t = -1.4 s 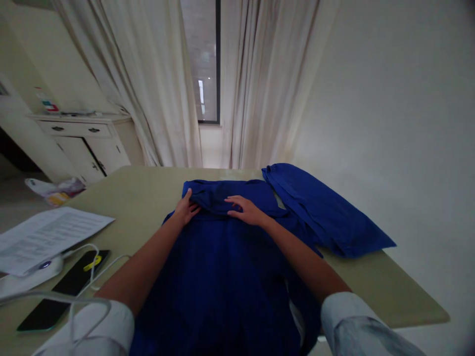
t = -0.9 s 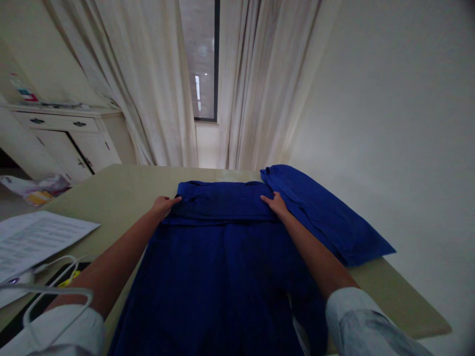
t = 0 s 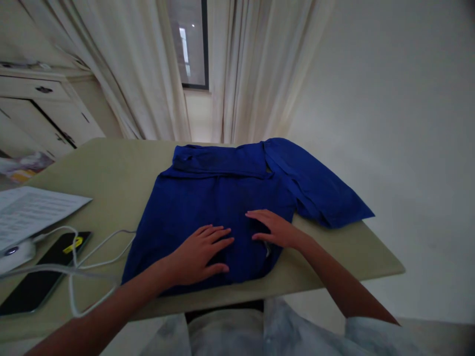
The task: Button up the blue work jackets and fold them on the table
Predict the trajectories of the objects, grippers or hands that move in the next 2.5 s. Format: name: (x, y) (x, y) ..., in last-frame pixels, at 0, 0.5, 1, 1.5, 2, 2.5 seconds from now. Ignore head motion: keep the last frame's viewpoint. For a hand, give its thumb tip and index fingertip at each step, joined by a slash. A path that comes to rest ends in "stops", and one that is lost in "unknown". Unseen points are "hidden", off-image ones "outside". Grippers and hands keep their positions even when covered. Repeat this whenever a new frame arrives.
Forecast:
blue work jacket with yellow stripes: (212, 213) (222, 222) (225, 237) (223, 181) (218, 188) (219, 198)
left hand: (227, 270)/(237, 242) (183, 282)/(182, 240) (120, 305)/(133, 255) (169, 153)/(147, 141) (183, 170)/(178, 172) (173, 162)/(172, 159)
right hand: (253, 236)/(244, 215) (324, 271)/(306, 242) (377, 258)/(370, 241) (278, 145)/(284, 147) (262, 175)/(274, 168) (275, 186)/(275, 173)

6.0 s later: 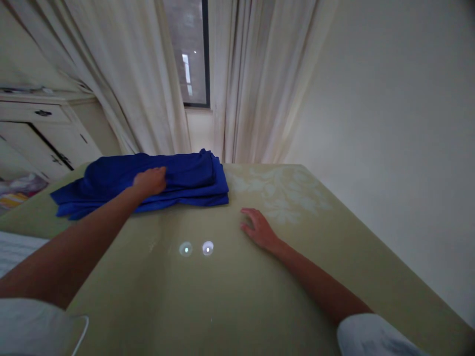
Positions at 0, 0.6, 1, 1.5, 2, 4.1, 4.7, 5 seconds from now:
blue work jacket with yellow stripes: (156, 171) (175, 191) (256, 262) (258, 207) (267, 271) (245, 274) (250, 266) (253, 266)
left hand: (174, 178)/(170, 173) (238, 194)/(233, 198) (210, 223)/(196, 206) (203, 181)/(197, 175) (119, 292)/(133, 269) (197, 174)/(197, 163) (248, 179)/(248, 176) (260, 175)/(258, 173)
right hand: (240, 224)/(237, 210) (310, 238)/(290, 227) (319, 257)/(319, 238) (320, 190)/(323, 176) unknown

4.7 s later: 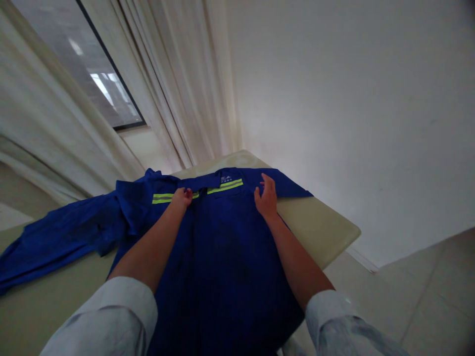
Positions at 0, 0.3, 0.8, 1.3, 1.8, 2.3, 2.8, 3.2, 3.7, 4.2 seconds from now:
blue work jacket with yellow stripes: (212, 257) (210, 255) (214, 262) (218, 247) (214, 254) (212, 264) (211, 267) (195, 270) (203, 268) (202, 280)
left hand: (186, 182)/(186, 178) (193, 174)/(192, 173) (212, 201)/(216, 197) (210, 223)/(221, 215) (208, 222)/(214, 216) (202, 220)/(203, 207) (205, 218)/(208, 208) unknown
right hand: (259, 188)/(262, 173) (251, 192)/(249, 179) (239, 199)/(237, 187) (226, 202)/(223, 192) (204, 199)/(201, 194) (205, 200)/(201, 197) (210, 229)/(205, 227) (215, 300)/(210, 310) outside (275, 327)/(267, 308)

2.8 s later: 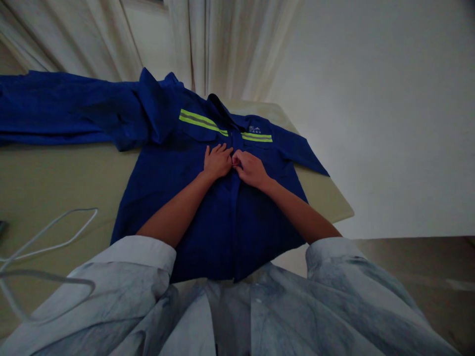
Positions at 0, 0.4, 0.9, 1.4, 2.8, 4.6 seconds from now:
blue work jacket with yellow stripes: (226, 198) (227, 194) (229, 196) (229, 204) (230, 202) (216, 190)
right hand: (237, 167)/(233, 164) (241, 220)/(237, 225) (236, 274)/(238, 262) (282, 248)/(280, 237) (253, 264)/(250, 271) (251, 119)/(254, 109)

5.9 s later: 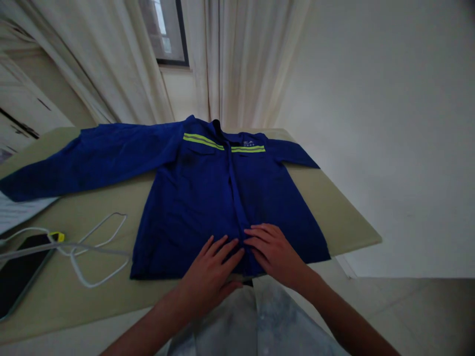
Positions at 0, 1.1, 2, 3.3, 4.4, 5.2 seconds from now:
blue work jacket with yellow stripes: (226, 198) (226, 203) (227, 202) (227, 204) (225, 210) (225, 211)
left hand: (237, 278)/(243, 251) (231, 260)/(237, 256) (236, 264)/(235, 264) (240, 283)/(244, 281) (246, 305)/(252, 302) (216, 241)/(218, 229)
right hand: (250, 252)/(241, 246) (250, 263)/(244, 259) (245, 262)/(241, 266) (243, 264)/(243, 265) (249, 239)/(251, 238) (236, 159)/(234, 154)

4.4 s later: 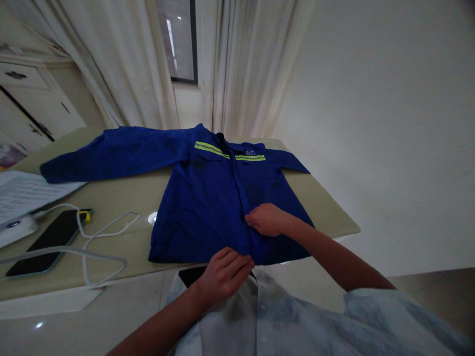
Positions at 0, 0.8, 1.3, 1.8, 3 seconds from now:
blue work jacket with yellow stripes: (230, 198) (226, 207) (227, 213) (232, 209) (234, 207)
left hand: (249, 268)/(253, 266) (224, 219)/(225, 212) (118, 157)/(122, 156) (215, 148)/(212, 142) (210, 168)/(213, 162)
right hand: (249, 223)/(251, 224) (238, 161)/(237, 158) (261, 166)/(259, 165) (270, 164)/(268, 165) (286, 147)/(286, 145)

